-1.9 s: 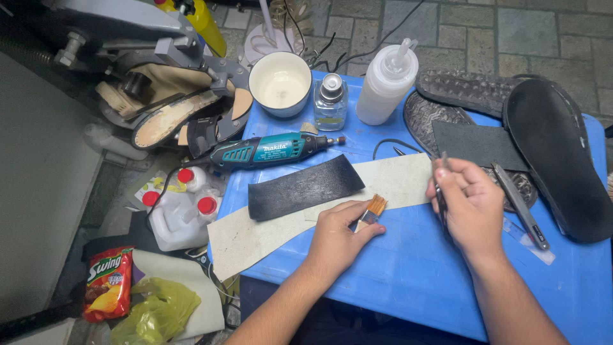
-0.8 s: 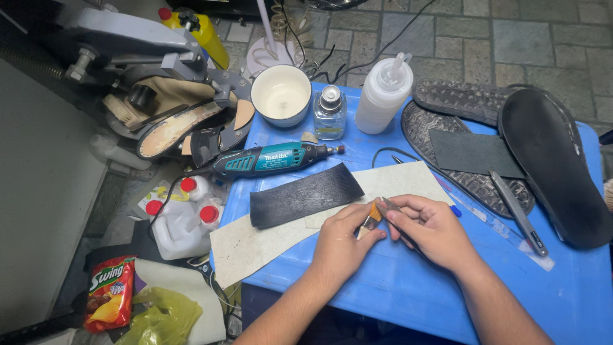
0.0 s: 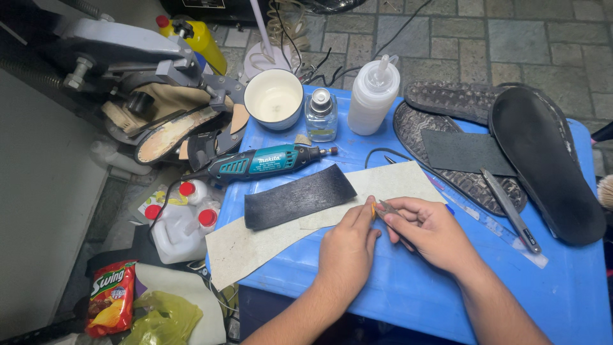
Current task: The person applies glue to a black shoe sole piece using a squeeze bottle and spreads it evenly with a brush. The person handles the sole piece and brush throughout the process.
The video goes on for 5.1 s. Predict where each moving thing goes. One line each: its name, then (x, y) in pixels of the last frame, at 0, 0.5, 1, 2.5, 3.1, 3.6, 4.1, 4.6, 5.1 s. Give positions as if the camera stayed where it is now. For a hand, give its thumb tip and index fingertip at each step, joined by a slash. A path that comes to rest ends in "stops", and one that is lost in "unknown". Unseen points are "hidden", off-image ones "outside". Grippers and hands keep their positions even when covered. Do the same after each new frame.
flat brush with orange bristles: (372, 211) (375, 215) (372, 235) (365, 216) (368, 217) stops
black thread snips: (395, 218) (431, 199) (413, 210) (414, 204) (405, 210) stops
left hand: (377, 233)/(372, 196) (378, 238)/(377, 204) (384, 257)/(386, 223) (375, 229)/(373, 210) (375, 227)/(375, 209) (377, 230)/(376, 211) stops
right hand: (388, 219)/(376, 208) (424, 181)/(416, 173) (385, 219)/(384, 213) (408, 218)/(408, 196) (397, 220)/(390, 203) (394, 219)/(386, 207) (399, 219)/(390, 203) (395, 225)/(386, 207) (391, 219)/(383, 206)

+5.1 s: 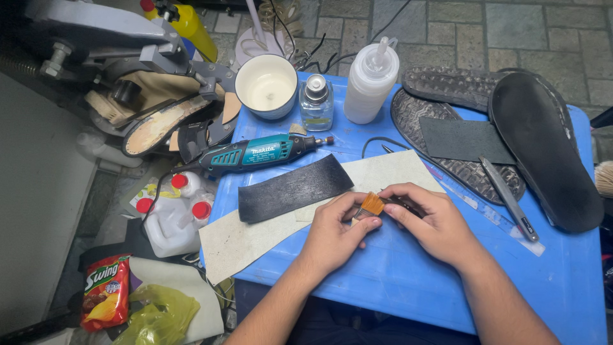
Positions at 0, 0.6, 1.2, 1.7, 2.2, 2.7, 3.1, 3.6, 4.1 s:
flat brush with orange bristles: (368, 209) (361, 207) (365, 210) (363, 209) (361, 210) (361, 210) (353, 207) (357, 207) (359, 207)
black thread snips: (406, 204) (395, 210) (392, 209) (394, 213) (392, 213) (390, 200) (383, 210) (381, 209) (388, 218)
left hand: (379, 222)/(377, 201) (373, 217)/(366, 197) (376, 223)/(370, 204) (375, 224)/(370, 203) (374, 223)/(370, 203) (370, 223)/(364, 202) (365, 219)/(359, 198) (366, 219)/(363, 200) (371, 220)/(367, 204)
right hand: (389, 211)/(381, 198) (387, 223)/(380, 202) (387, 212)/(377, 198) (387, 216)/(377, 200) (385, 216)/(374, 203) (389, 195)/(385, 182) (379, 213)/(371, 199) (376, 205)/(370, 190) (379, 214)/(370, 201)

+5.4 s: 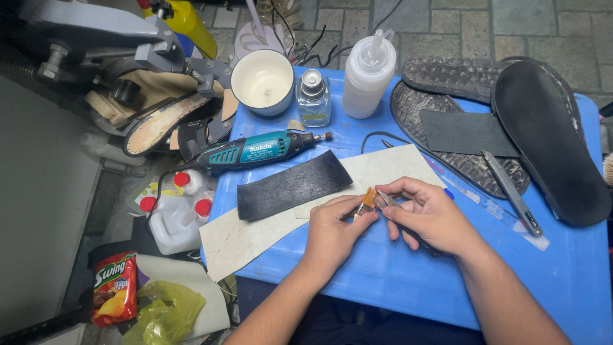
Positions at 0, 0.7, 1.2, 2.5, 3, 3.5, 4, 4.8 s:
black thread snips: (395, 208) (401, 195) (398, 205) (394, 201) (396, 204) (404, 189) (396, 201) (401, 207)
right hand: (387, 210)/(376, 192) (400, 200)/(397, 182) (394, 214)/(383, 196) (391, 207)/(381, 194) (394, 214)/(382, 197) (402, 197)/(393, 181) (393, 211)/(383, 196) (399, 216)/(391, 197)

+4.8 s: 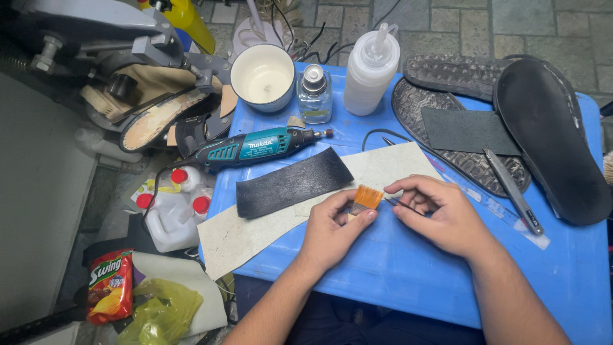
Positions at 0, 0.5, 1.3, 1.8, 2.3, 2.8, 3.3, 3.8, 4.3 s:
flat brush with orange bristles: (363, 204) (361, 205) (360, 205) (363, 204) (361, 203) (356, 205) (388, 240) (392, 239) (394, 244)
black thread snips: (400, 205) (397, 206) (404, 193) (395, 201) (397, 193) (437, 206) (485, 224) stops
left hand: (372, 216)/(369, 196) (373, 216)/(375, 202) (372, 215)/(370, 196) (372, 217)/(370, 195) (371, 213)/(368, 190) (373, 210)/(366, 190) (389, 217)/(392, 197) (386, 215)/(375, 193) (389, 217)/(393, 204)
right hand: (398, 214)/(390, 195) (394, 214)/(385, 196) (400, 205)/(391, 188) (395, 213)/(388, 197) (392, 206)/(385, 190) (425, 215)/(419, 201) (405, 282)/(404, 220) (393, 251)/(384, 235) (396, 256)/(390, 240)

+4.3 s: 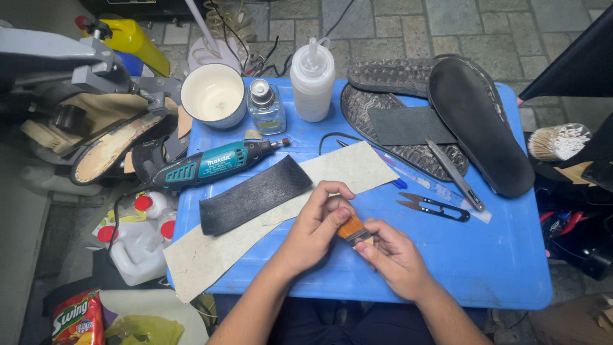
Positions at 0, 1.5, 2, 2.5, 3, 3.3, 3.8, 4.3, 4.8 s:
flat brush with orange bristles: (358, 237) (378, 217) (334, 163) (531, 119) (529, 126) (522, 124) (476, 151) (430, 179) (382, 207)
glossy black leather strip: (255, 196) (255, 196) (272, 190) (458, 94) (462, 98) (455, 98) stops
matte dark grey rectangular strip: (410, 126) (410, 126) (410, 126) (422, 125) (420, 128) (356, 202) (328, 230) stops
cream sheet: (343, 173) (343, 173) (343, 173) (343, 173) (343, 173) (343, 173) (345, 173) (316, 170) (245, 208)
grey utility knife: (455, 175) (455, 175) (455, 175) (455, 175) (468, 173) (461, 182) stops
left hand: (348, 211)/(351, 198) (245, 202)/(218, 193) (227, 205)/(210, 197) (397, 134)/(388, 108) (396, 121)/(389, 106) (325, 212)/(317, 202) (325, 188)/(315, 164) (319, 164)/(312, 153) (256, 227)/(224, 192)
right hand: (363, 248)/(356, 233) (358, 232)/(361, 213) (317, 173)/(329, 155) (508, 108)/(525, 103) (502, 122)/(532, 107) (495, 121)/(520, 118) (445, 206)/(450, 200) (420, 239)/(416, 222) (369, 229)/(378, 196)

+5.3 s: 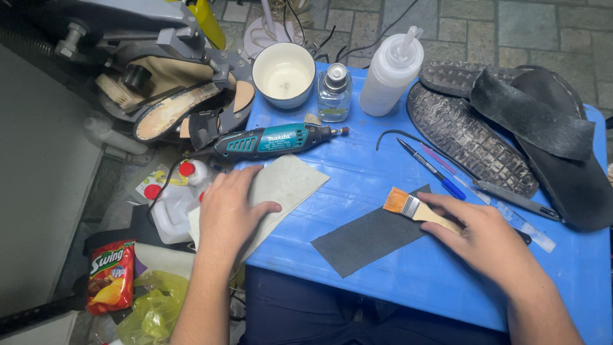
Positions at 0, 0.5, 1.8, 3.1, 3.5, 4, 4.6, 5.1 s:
flat brush with orange bristles: (417, 209) (417, 207) (449, 188) (511, 186) stops
cream sheet: (280, 190) (266, 208) stops
translucent squeeze bottle: (391, 75) (391, 75) (391, 75) (468, 151) (467, 149) (450, 153) (449, 154) (459, 152)
left hand: (280, 210)/(259, 168) (370, 264)/(356, 237) (443, 275)/(433, 216) (396, 189)/(388, 177) (375, 176)/(372, 165) (394, 191)/(392, 177) (389, 190)/(384, 184) (383, 191)/(374, 188)
right hand: (423, 230)/(425, 198) (436, 216)/(445, 197) (474, 167)/(476, 157) (463, 165)/(447, 140) (480, 154)/(449, 137) (477, 151)/(443, 139) (473, 151)/(440, 142) (492, 149)/(448, 138)

